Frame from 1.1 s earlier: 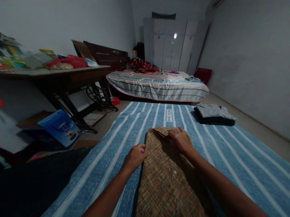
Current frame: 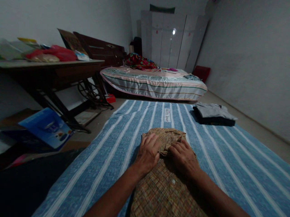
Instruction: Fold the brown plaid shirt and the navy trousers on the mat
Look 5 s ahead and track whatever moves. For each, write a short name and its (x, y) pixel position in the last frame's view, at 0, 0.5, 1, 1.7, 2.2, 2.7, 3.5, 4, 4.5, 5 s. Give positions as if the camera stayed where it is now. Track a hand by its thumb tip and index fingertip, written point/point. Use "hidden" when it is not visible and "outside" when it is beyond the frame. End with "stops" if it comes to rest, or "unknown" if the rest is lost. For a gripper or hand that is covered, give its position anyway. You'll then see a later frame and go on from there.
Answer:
brown plaid shirt: (168, 176) (167, 166) (166, 162) (165, 163) (166, 164) (166, 164) (167, 166) (169, 166) stops
left hand: (156, 154)/(162, 146) (157, 139)/(158, 142) (158, 144)/(162, 144) (165, 133)/(167, 135) (167, 135)/(167, 137) (165, 135)/(166, 134) (163, 134)/(164, 134) (169, 131)/(164, 134) (168, 134)/(164, 135) (165, 135)/(163, 136)
right hand: (174, 152)/(169, 151) (174, 137)/(170, 136) (175, 137)/(171, 138) (174, 140)/(170, 140) (174, 139)/(171, 140) (172, 139)/(174, 141) (175, 136)/(178, 138) (176, 134)/(178, 137) (184, 138)/(180, 132) (183, 130)/(184, 126)

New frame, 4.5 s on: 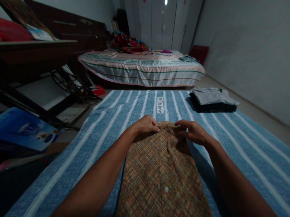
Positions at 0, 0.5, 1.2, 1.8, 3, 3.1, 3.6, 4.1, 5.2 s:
brown plaid shirt: (163, 171) (162, 171) (163, 169) (159, 162) (160, 166) (161, 165) (160, 166) (161, 168) (161, 171)
left hand: (159, 131)/(154, 133) (156, 132)/(154, 133) (153, 134)/(157, 135) (156, 139)/(156, 145) (151, 133)/(156, 132) (152, 133)/(156, 133) (155, 133)/(156, 130) (148, 140)/(147, 137) (139, 134)/(142, 129)
right hand: (179, 133)/(174, 127) (178, 124)/(179, 118) (179, 126)/(178, 123) (156, 126)/(155, 126) (159, 128)/(161, 130) (160, 128)/(160, 130) (158, 131)/(159, 131) (159, 133)/(161, 134) (156, 133)/(158, 133)

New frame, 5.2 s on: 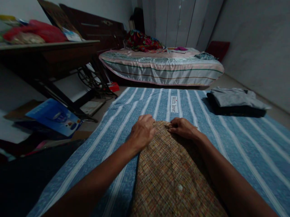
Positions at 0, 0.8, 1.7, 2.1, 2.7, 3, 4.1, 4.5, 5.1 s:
brown plaid shirt: (174, 169) (173, 174) (173, 175) (174, 175) (176, 186) (179, 191) (176, 182) (173, 177) (171, 140)
left hand: (154, 129)/(157, 125) (162, 151)/(157, 134) (164, 148)/(160, 133) (161, 145)/(159, 130) (157, 188)/(164, 170) (187, 195)/(196, 178) (199, 169)/(202, 166) (181, 167)/(183, 162) (142, 124)/(156, 130)
right hand: (170, 130)/(172, 131) (169, 127)/(173, 128) (179, 132)/(179, 133) (170, 143)/(169, 132) outside outside outside unknown

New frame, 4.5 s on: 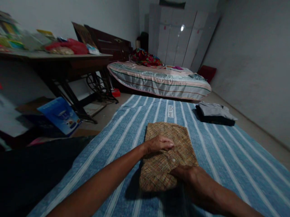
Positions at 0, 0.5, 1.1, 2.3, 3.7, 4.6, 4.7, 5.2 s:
brown plaid shirt: (169, 156) (168, 133) (167, 134) (167, 137) stops
left hand: (174, 147)/(176, 148) (148, 121)/(157, 127) (154, 128)/(155, 129) (150, 123)/(150, 122) (151, 125)/(152, 121) stops

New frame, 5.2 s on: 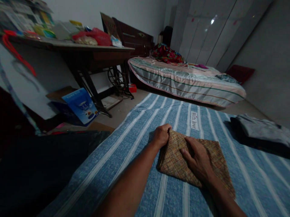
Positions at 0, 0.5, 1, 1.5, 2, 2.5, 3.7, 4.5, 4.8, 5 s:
brown plaid shirt: (194, 160) (193, 158) (193, 158) (193, 157) (193, 156) (194, 157) (186, 154) stops
left hand: (170, 132)/(173, 132) (171, 132)/(175, 127) (171, 131)/(174, 130) (170, 129)/(172, 128) (169, 127)/(171, 129) (172, 126)/(172, 128) (170, 131)/(170, 128) (188, 146)/(182, 134) (187, 142)/(181, 134) (182, 137)/(178, 136)
right hand: (183, 150)/(185, 139) (183, 149)/(184, 138) (183, 148)/(184, 139) (183, 148)/(184, 139) (183, 149)/(184, 139) (183, 149)/(184, 139) (198, 138)/(199, 140) (196, 139)/(198, 141) (198, 140)/(199, 142) (203, 141)/(203, 140)

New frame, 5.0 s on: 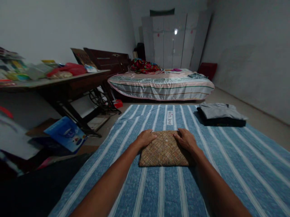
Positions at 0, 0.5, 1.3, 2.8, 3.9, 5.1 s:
brown plaid shirt: (165, 149) (166, 149) (167, 147) (167, 185) stops
left hand: (157, 137)/(155, 136) (154, 139)/(151, 135) (156, 136)/(155, 131) (139, 215)/(151, 205) outside/(153, 205) (138, 215)/(151, 204)
right hand: (175, 135)/(177, 133) (178, 140)/(176, 136) (177, 136)/(177, 133) (183, 197)/(176, 188) (183, 185)/(182, 180) (209, 210)/(200, 190)

